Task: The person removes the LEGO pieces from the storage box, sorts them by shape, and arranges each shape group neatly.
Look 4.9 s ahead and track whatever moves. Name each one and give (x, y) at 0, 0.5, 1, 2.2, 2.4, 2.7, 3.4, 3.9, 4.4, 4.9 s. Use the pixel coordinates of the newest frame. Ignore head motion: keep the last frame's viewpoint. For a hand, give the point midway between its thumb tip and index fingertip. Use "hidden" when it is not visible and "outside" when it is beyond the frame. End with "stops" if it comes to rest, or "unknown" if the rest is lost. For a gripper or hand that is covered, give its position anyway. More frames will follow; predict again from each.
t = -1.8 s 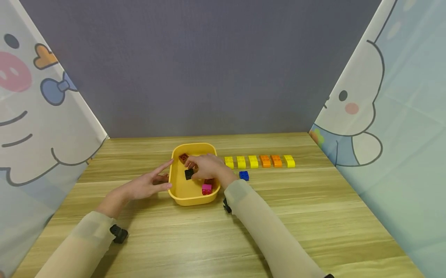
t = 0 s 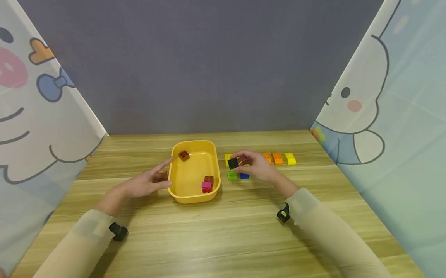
black LEGO brick: (233, 164) (254, 164) (258, 171) stops
right hand: (233, 165) (255, 166) (259, 173) (258, 174) (258, 174) (259, 174) (239, 168) (205, 181) (201, 187) (199, 184)

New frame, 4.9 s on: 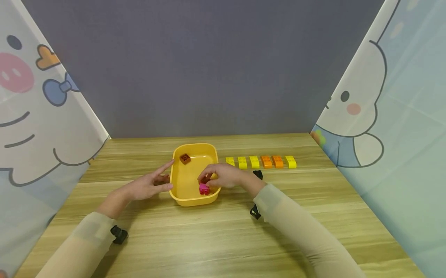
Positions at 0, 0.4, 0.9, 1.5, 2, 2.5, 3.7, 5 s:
pink LEGO brick: (204, 189) (204, 189) (204, 188) (200, 185) (207, 174) (246, 166) (272, 171) (271, 173)
right hand: (200, 186) (198, 188) (199, 193) (197, 188) (205, 177) (246, 167) (274, 173) (275, 173)

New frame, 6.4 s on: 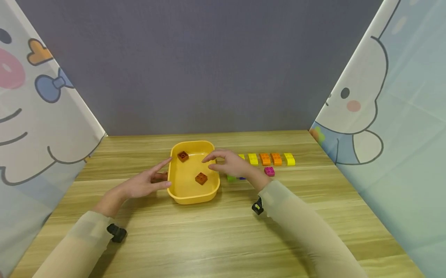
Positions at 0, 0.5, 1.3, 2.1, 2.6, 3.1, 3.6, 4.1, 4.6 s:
brown LEGO brick: (201, 178) (201, 178) (198, 180) (197, 177) (204, 168) (234, 166) (263, 167) (279, 166) (282, 170)
right hand: (203, 166) (195, 174) (196, 183) (193, 179) (201, 171) (233, 171) (264, 170) (282, 168) (285, 172)

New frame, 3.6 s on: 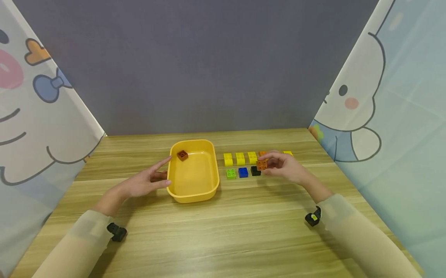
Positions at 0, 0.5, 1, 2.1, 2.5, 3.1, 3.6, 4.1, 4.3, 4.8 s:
brown LEGO brick: (262, 164) (277, 164) (281, 168) stops
right hand: (263, 168) (281, 166) (284, 170) (284, 169) (285, 169) (285, 161) (242, 155) (190, 154) (181, 156) (181, 161)

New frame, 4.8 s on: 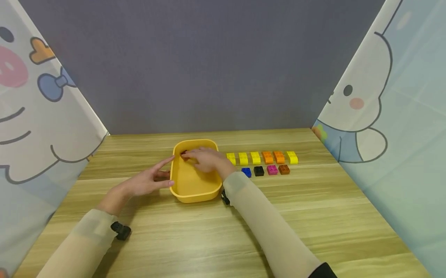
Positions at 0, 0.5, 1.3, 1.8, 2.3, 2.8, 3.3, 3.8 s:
brown LEGO brick: (185, 156) (191, 164) (192, 159) (190, 159) (189, 155) (227, 159) (267, 161) (296, 163)
right hand: (183, 161) (185, 170) (186, 163) (185, 162) (185, 159) (223, 161) (269, 163) (301, 164)

